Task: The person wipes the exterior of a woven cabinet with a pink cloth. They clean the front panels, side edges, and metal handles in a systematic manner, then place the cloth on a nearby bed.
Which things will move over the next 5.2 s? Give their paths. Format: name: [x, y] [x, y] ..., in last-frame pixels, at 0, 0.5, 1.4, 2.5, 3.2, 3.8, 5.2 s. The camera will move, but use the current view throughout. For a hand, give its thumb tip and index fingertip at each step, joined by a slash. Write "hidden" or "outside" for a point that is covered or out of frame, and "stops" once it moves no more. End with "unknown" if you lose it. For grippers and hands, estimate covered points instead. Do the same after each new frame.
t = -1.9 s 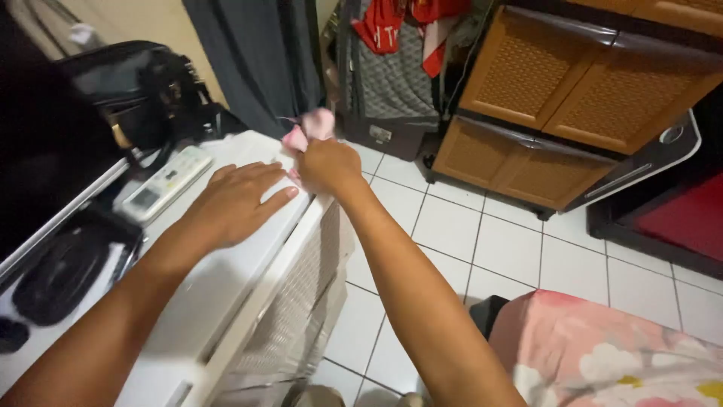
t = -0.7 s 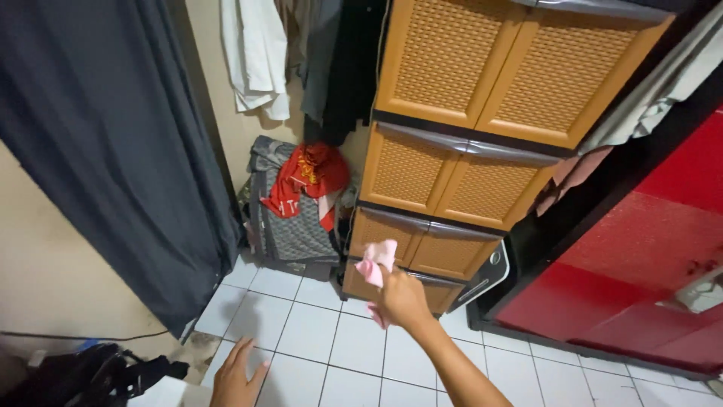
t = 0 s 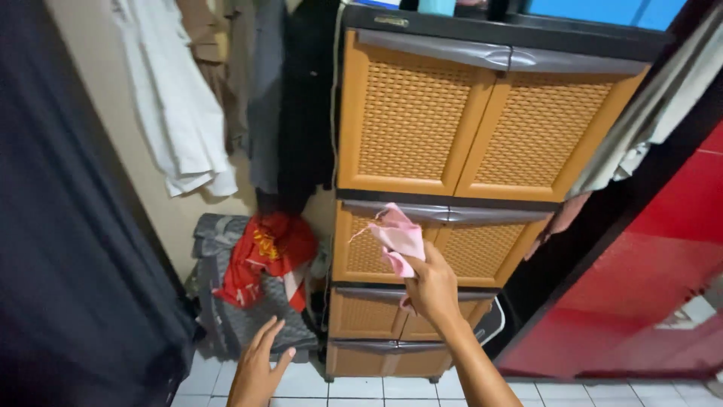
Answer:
pink striped cloth: [399, 241] [473, 168] [420, 39] [574, 166] [574, 201] [681, 147] [650, 203]
left hand: [292, 346]/[285, 320] [369, 257]/[366, 232] [434, 160]/[422, 141] [446, 180]/[432, 158] [562, 232]/[571, 193] [683, 144]/[673, 135] [648, 199]/[631, 180]
right hand: [401, 264]/[394, 253] [472, 185]/[469, 184] [410, 67]/[404, 59] [580, 192]/[573, 173] [576, 203]/[582, 188] [696, 192]/[704, 177] [707, 159]/[706, 150]

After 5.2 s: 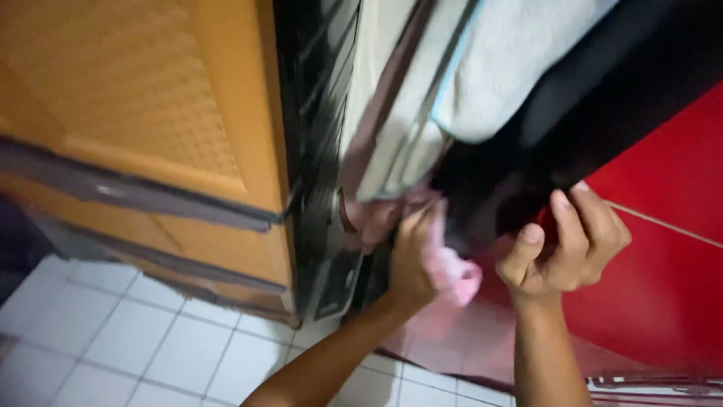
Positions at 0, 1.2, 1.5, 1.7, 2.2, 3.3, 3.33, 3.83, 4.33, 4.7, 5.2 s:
pink striped cloth: [450, 262] [420, 288] [392, 320] [399, 310] [389, 315] [444, 260] [449, 259] [389, 285] [313, 173] [311, 21] [322, 31]
left hand: [454, 252]/[445, 204] [428, 288]/[411, 251] [403, 312]/[383, 283] [408, 308]/[385, 277] [405, 311]/[383, 281] [442, 281]/[436, 232] [445, 277]/[441, 230] [376, 301]/[382, 259] [305, 224]/[266, 168] [264, 266]/[243, 172] [245, 287]/[244, 164]
right hand: [540, 228]/[561, 198] [479, 236]/[488, 223] [478, 235]/[485, 223] [466, 238]/[475, 228] [424, 280]/[427, 281] [456, 312]/[450, 303] [457, 314]/[460, 296] [380, 321]/[402, 276] [301, 208]/[315, 169] [281, 93]/[298, 39] [285, 94]/[308, 56]

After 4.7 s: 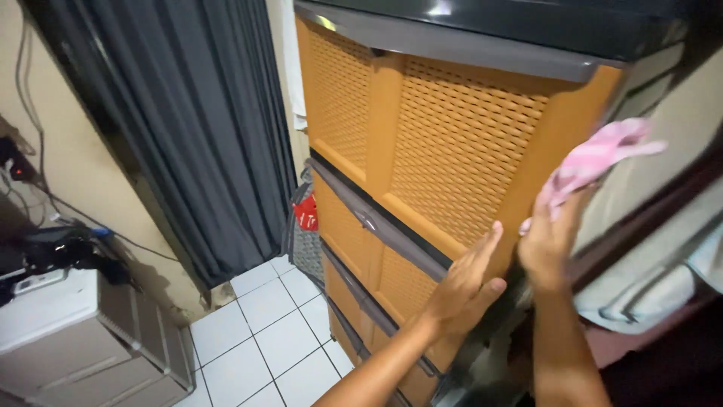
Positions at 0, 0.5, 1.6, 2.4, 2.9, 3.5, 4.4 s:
pink striped cloth: [590, 162] [582, 169] [564, 204] [552, 229] [502, 308] [482, 332] [454, 371]
left hand: [503, 284]/[501, 230] [500, 282]/[501, 227] [501, 266]/[505, 227] [491, 263]/[503, 230] [496, 270]/[505, 237] [467, 284]/[469, 258] [447, 345]/[429, 336]
right hand: [550, 194]/[573, 169] [534, 199]/[564, 181] [517, 222]/[548, 202] [501, 250]/[510, 238] [478, 320]/[482, 307] [462, 338]/[468, 334] [449, 363]/[445, 372]

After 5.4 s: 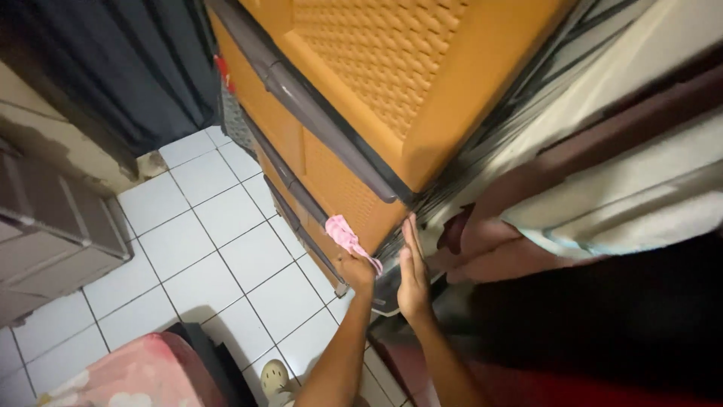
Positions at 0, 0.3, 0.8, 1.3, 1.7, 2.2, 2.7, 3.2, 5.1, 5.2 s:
pink striped cloth: [349, 240] [359, 217] [312, 113] [416, 46] [452, 54] [404, 89] [398, 124] [392, 180] [239, 43] [237, 43]
left hand: [350, 246]/[341, 243] [362, 229]/[354, 225] [327, 140]/[320, 121] [460, 112]/[439, 48] [476, 111]/[498, 59] [435, 150]/[436, 117] [430, 170]/[435, 139] [407, 213]/[415, 191] [232, 26]/[224, 16] [230, 21]/[220, 9]
right hand: [408, 249]/[409, 220] [410, 249]/[412, 219] [405, 237]/[429, 195] [436, 240]/[428, 198] [419, 235]/[423, 199] [422, 228]/[441, 190] [432, 237]/[456, 200] [426, 244]/[441, 211] [274, 158]/[283, 113] [257, 123]/[259, 78]

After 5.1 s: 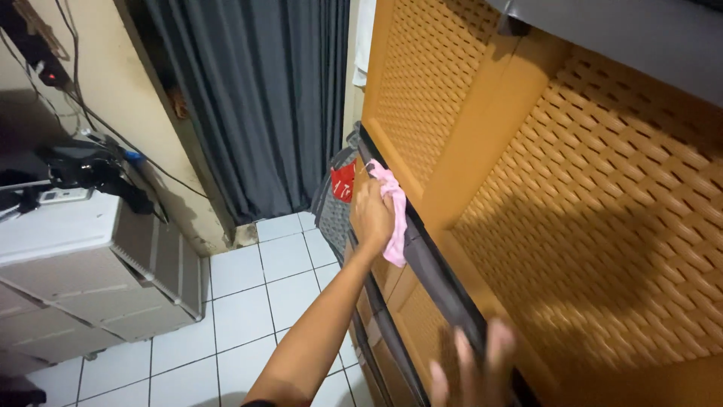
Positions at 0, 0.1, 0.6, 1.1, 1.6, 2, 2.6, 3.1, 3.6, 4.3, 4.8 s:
pink striped cloth: [391, 209] [395, 216] [393, 206] [407, 218] [406, 252] [393, 229] [518, 124] [531, 154] [507, 190] [541, 175] [571, 130]
left hand: [390, 197]/[385, 188] [396, 201]/[388, 189] [396, 218]/[386, 193] [403, 247]/[390, 231] [431, 281]/[408, 249] [399, 238]/[392, 225] [509, 162]/[509, 127] [534, 203]/[542, 162] [513, 230]/[526, 195] [540, 218]/[571, 194] [519, 189]/[553, 102]
right hand: [423, 350]/[445, 317] [420, 321]/[434, 286] [391, 244]/[393, 216] [389, 251]/[389, 228] [423, 276]/[429, 247] [421, 291]/[425, 259] [475, 289]/[485, 248] [534, 308]/[543, 274] [592, 247]/[614, 204] [557, 237]/[622, 205] [514, 185]/[547, 151]

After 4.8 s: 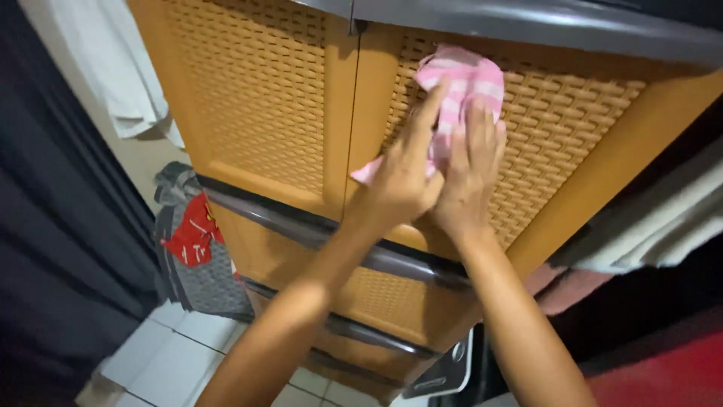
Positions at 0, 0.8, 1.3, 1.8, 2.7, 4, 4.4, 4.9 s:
pink striped cloth: [454, 99] [442, 106] [448, 117] [365, 184] [471, 290] [203, 190] [369, 263] [381, 152]
left hand: [440, 157]/[446, 85] [378, 150]/[388, 110] [372, 163]/[389, 109] [371, 156]/[384, 108] [369, 149]/[376, 111] [307, 153]/[314, 126] stops
right hand: [425, 155]/[446, 121] [450, 96]/[467, 80] [436, 121]/[439, 115] [377, 193]/[384, 185] [465, 291]/[473, 293] [235, 227]/[231, 222] [389, 259]/[380, 254] [379, 135]/[389, 137]

